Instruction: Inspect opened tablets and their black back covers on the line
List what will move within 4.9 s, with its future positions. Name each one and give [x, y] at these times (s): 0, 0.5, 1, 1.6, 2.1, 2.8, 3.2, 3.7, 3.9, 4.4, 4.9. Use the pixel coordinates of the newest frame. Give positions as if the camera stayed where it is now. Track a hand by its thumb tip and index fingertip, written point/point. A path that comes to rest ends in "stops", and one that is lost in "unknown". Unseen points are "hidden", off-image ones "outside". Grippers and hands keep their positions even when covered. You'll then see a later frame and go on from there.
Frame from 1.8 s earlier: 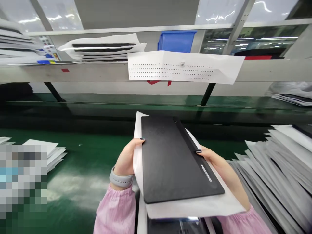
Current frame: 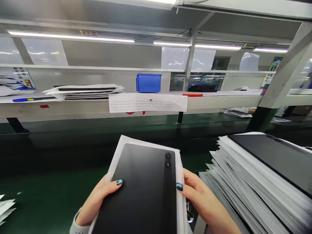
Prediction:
black tablet back housing: [141, 192] [141, 199] [139, 198] [135, 167] [154, 152] [134, 177] [131, 175] [129, 175] [132, 177] [146, 182] [144, 183]
white foam sheet: [141, 185] [144, 193] [143, 193] [130, 174] [139, 182] [127, 179] [125, 178] [124, 178] [127, 180] [144, 182] [142, 185]
left hand: [124, 180]/[127, 172] [119, 193]/[118, 180] [120, 189]/[120, 179] [116, 162]/[121, 158] [124, 159]/[133, 156] [117, 163]/[120, 163] [114, 165]/[120, 161] [114, 166]/[119, 164] [115, 166]/[118, 165] [124, 171]/[130, 169] [122, 173]/[127, 172]
right hand: [172, 184]/[162, 173] [189, 197]/[178, 182] [179, 184]/[175, 184] [161, 166]/[167, 175] [172, 159]/[172, 147] [166, 196]/[155, 197] [164, 198]/[149, 206] [163, 200]/[152, 205] [160, 205]/[158, 186] [168, 168]/[174, 175] [170, 166]/[169, 173]

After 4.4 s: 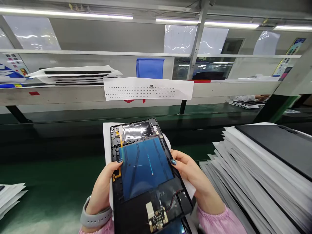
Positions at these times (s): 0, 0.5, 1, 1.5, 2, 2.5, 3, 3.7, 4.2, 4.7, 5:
black tablet back housing: [145, 172] [144, 173] [147, 178] [165, 166] [169, 163] [163, 177] [164, 178] [162, 177] [162, 178] [157, 185] [157, 186]
white foam sheet: [144, 172] [142, 175] [148, 178] [165, 172] [167, 168] [161, 179] [160, 179] [160, 177] [159, 178] [157, 185] [158, 186]
left hand: [123, 161]/[129, 159] [121, 163]/[127, 162] [126, 165]/[132, 165] [137, 169]/[147, 160] [142, 186]/[148, 166] [128, 154]/[138, 146] [128, 158]/[137, 154] [129, 166]/[138, 158] [129, 166]/[138, 160] [130, 163]/[132, 160] [131, 163]/[131, 160]
right hand: [169, 159]/[175, 165] [171, 156]/[169, 163] [175, 157]/[167, 160] [179, 147]/[173, 152] [183, 145]/[178, 147] [177, 154]/[170, 154] [178, 153]/[170, 147] [180, 155]/[171, 149] [178, 156]/[171, 153] [179, 167]/[186, 188] [181, 172]/[192, 197]

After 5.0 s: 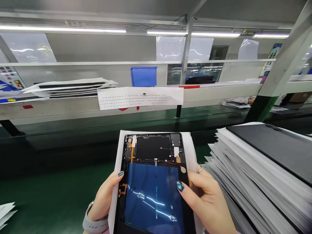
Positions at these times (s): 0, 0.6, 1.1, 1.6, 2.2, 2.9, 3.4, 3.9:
black tablet back housing: [154, 194] [152, 184] [147, 181] [149, 185] [147, 210] [148, 216] [145, 227] [145, 227]
white foam sheet: [154, 194] [151, 187] [148, 184] [151, 187] [162, 225] [161, 231] [159, 231] [158, 229]
left hand: [127, 172]/[127, 168] [127, 169]/[126, 167] [124, 174]/[121, 167] [126, 168]/[130, 160] [135, 184]/[126, 205] [131, 199]/[120, 212] [129, 188]/[125, 196] [123, 179]/[125, 178]
right hand: [175, 178]/[188, 202] [171, 164]/[186, 174] [171, 155]/[167, 147] [173, 154]/[168, 145] [177, 197]/[168, 188] [177, 215]/[170, 208] [186, 201]/[182, 190] [191, 203]/[183, 194]

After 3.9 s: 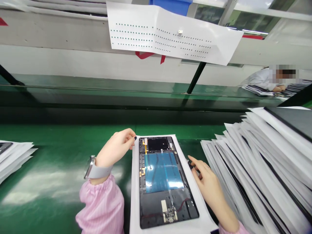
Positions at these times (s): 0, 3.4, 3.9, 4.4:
white foam sheet: [166, 182] [179, 192] stops
black tablet back housing: [293, 122] [193, 140] [150, 136] [139, 140]
white foam sheet: [288, 125] [206, 191] [157, 145] [146, 141]
left hand: [133, 141]/[136, 140] [158, 152]/[161, 158] [117, 119]/[127, 115] [117, 128]/[122, 126]
right hand: [194, 168]/[185, 160] outside/[297, 144] [202, 140]/[196, 117] [188, 142]/[183, 142]

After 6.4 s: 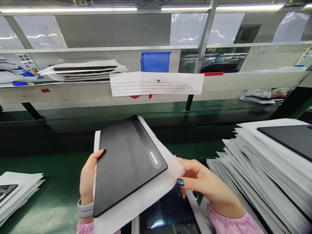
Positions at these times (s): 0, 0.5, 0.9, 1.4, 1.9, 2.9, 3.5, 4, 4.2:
black tablet back housing: [127, 162] [138, 164] [153, 151] [154, 149] [153, 151] [155, 150] [156, 148] [174, 158] [180, 151]
white foam sheet: [134, 175] [145, 175] [156, 161] [157, 158] [155, 160] [155, 160] [156, 158] [171, 165] [179, 158]
right hand: [175, 180]/[175, 190] [173, 145]/[160, 155] [175, 154]/[169, 148] [176, 148]/[176, 134] [176, 151]/[172, 152] [178, 144]/[172, 139] [177, 140]/[167, 142] [185, 148]/[182, 143] [190, 143]/[189, 143]

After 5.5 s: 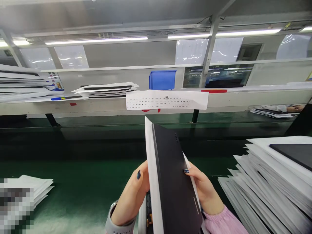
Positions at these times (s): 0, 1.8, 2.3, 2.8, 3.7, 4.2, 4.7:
black tablet back housing: [175, 179] [159, 191] [169, 200] [164, 177] [159, 155] [151, 170] [150, 178]
white foam sheet: [163, 177] [161, 185] [173, 195] [164, 195] [155, 194] [151, 180] [148, 182]
left hand: [141, 166]/[161, 162] [140, 184]/[140, 172] unknown
right hand: [183, 171]/[174, 158] outside/[183, 216] [237, 232]/outside [199, 180]/[226, 208] [187, 164]/[183, 149] [180, 194]/[160, 199] [186, 203]/[168, 214]

